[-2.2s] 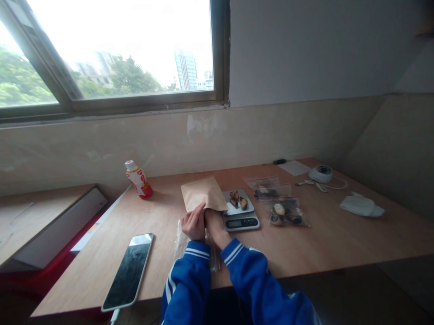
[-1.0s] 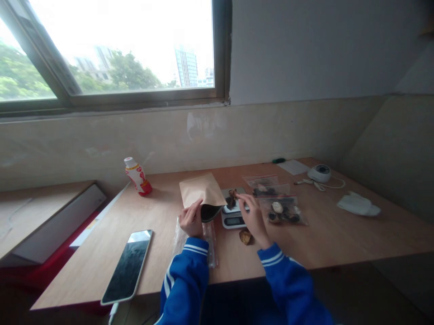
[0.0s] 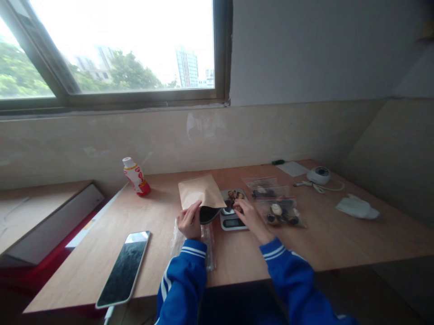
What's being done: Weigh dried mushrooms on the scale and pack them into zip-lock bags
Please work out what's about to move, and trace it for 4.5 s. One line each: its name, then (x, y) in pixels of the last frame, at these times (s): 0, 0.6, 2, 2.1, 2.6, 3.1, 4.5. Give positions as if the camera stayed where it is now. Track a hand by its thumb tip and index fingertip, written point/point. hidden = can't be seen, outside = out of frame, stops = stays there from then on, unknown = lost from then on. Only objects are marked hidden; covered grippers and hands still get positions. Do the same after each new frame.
right hand: (236, 210)/(233, 208) (205, 217)/(200, 212) (249, 202)/(245, 199) (239, 212)/(231, 210) unknown

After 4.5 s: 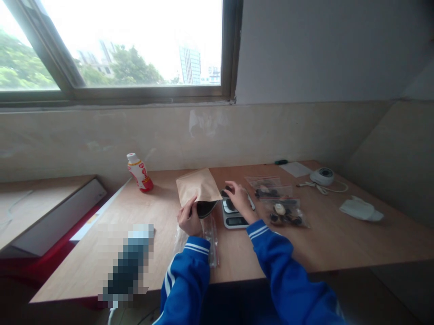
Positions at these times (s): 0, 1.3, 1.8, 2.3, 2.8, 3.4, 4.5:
clear zip-lock bag: hidden (199, 239) (230, 240) (233, 242) (210, 211) (212, 213) (216, 212)
handful of dried mushroom pieces: hidden hidden hidden hidden hidden (249, 203) (237, 194)
left hand: (194, 203)/(194, 198) (206, 237)/(209, 228) (232, 237)/(236, 225) (214, 228)/(219, 221) (204, 211)/(203, 204) (207, 211)/(206, 204) (209, 211)/(207, 202)
right hand: (226, 190)/(224, 184) (276, 229)/(267, 227) (243, 230)/(234, 235) (249, 224)/(246, 230) (240, 205)/(248, 197) (245, 206)/(247, 198) (237, 196)/(240, 187)

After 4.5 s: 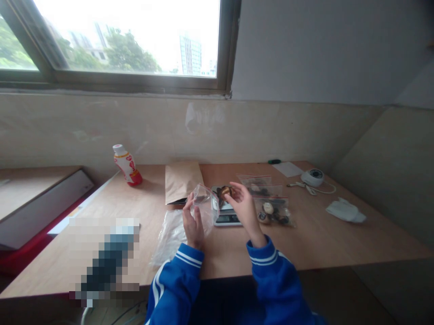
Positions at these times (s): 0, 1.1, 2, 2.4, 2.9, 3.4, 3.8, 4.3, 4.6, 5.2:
tan dried mushroom slice: hidden hidden (227, 203) (214, 196) hidden hidden hidden hidden hidden hidden
tan dried mushroom piece: hidden hidden (227, 191) (227, 191) (227, 191) (228, 187) (224, 183) hidden hidden hidden
right hand: (225, 194)/(229, 184) (225, 203)/(221, 198) (229, 203)/(223, 199) (219, 198)/(213, 192) (227, 195)/(226, 185) (230, 191)/(229, 192) (231, 184)/(232, 184) (232, 195)/(229, 189) (233, 194)/(231, 190) (227, 187)/(223, 184)

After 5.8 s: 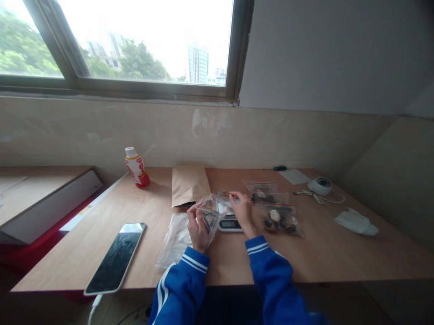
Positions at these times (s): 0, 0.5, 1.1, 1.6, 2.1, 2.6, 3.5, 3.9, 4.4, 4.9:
clear zip-lock bag: (211, 217) (211, 218) (218, 225) (227, 224) (229, 223) (222, 217) (233, 227) (235, 224) stops
left hand: (198, 211)/(200, 205) (197, 209)/(200, 206) (221, 217)/(220, 210) (225, 217)/(226, 213) (211, 208)/(215, 210) (201, 206)/(200, 208) (215, 212)/(216, 212) stops
right hand: (232, 195)/(229, 194) (233, 192)/(227, 189) (231, 205)/(230, 211) (234, 211)/(236, 216) (250, 212)/(248, 215) (263, 212)/(259, 212) (250, 215)/(248, 215) (259, 214)/(257, 215) stops

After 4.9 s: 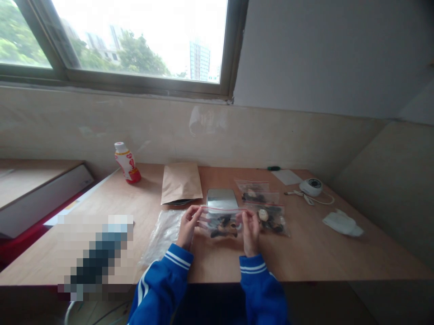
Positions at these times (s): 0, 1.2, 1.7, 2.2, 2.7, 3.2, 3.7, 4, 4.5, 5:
clear zip-lock bag: (222, 222) (221, 225) (221, 224) (218, 225) (219, 226) (218, 227) (217, 228) (218, 228) stops
left hand: (203, 209)/(203, 211) (203, 211)/(201, 213) (205, 212)/(202, 214) (206, 214)/(206, 212) (208, 216)/(208, 215) (209, 217)/(208, 213) (212, 218)/(209, 217) (211, 217)/(209, 216) (213, 220)/(211, 209) (214, 222)/(214, 222)
right hand: (244, 213)/(243, 213) (236, 214)/(234, 214) (238, 213)/(236, 214) (230, 217)/(230, 213) (232, 216)/(231, 216) (229, 220)/(228, 216) (226, 219)/(226, 216) (227, 219)/(228, 218) (228, 219)/(227, 219) (224, 222)/(222, 224)

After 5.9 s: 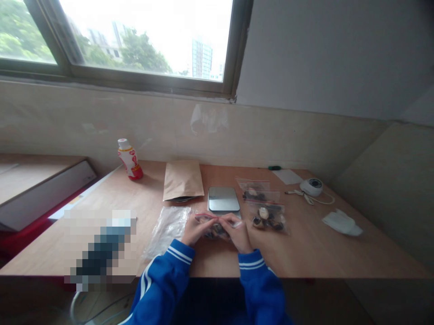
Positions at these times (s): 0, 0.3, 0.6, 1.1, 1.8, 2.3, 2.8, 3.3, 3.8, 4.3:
brown kraft paper pouch: (184, 180) (184, 180) (184, 180) (184, 180) (189, 182) (189, 185) (190, 185) (192, 182) stops
clear zip-lock bag: (217, 228) (216, 228) (256, 220) (262, 220) (262, 207) stops
pale dried mushroom piece: hidden hidden hidden hidden hidden hidden hidden (199, 198) (224, 196) (222, 199)
left hand: (217, 219)/(217, 219) (216, 214)/(218, 217) (210, 211)/(215, 214) (196, 206)/(199, 199) (186, 194)/(191, 189) (185, 196)/(189, 188) (189, 199)/(192, 192) (191, 189)/(194, 185) stops
right hand: (220, 219)/(218, 221) (223, 217)/(221, 220) (256, 207)/(262, 197) (258, 222)/(267, 212) (214, 211)/(209, 202) (191, 207)/(186, 210) unknown

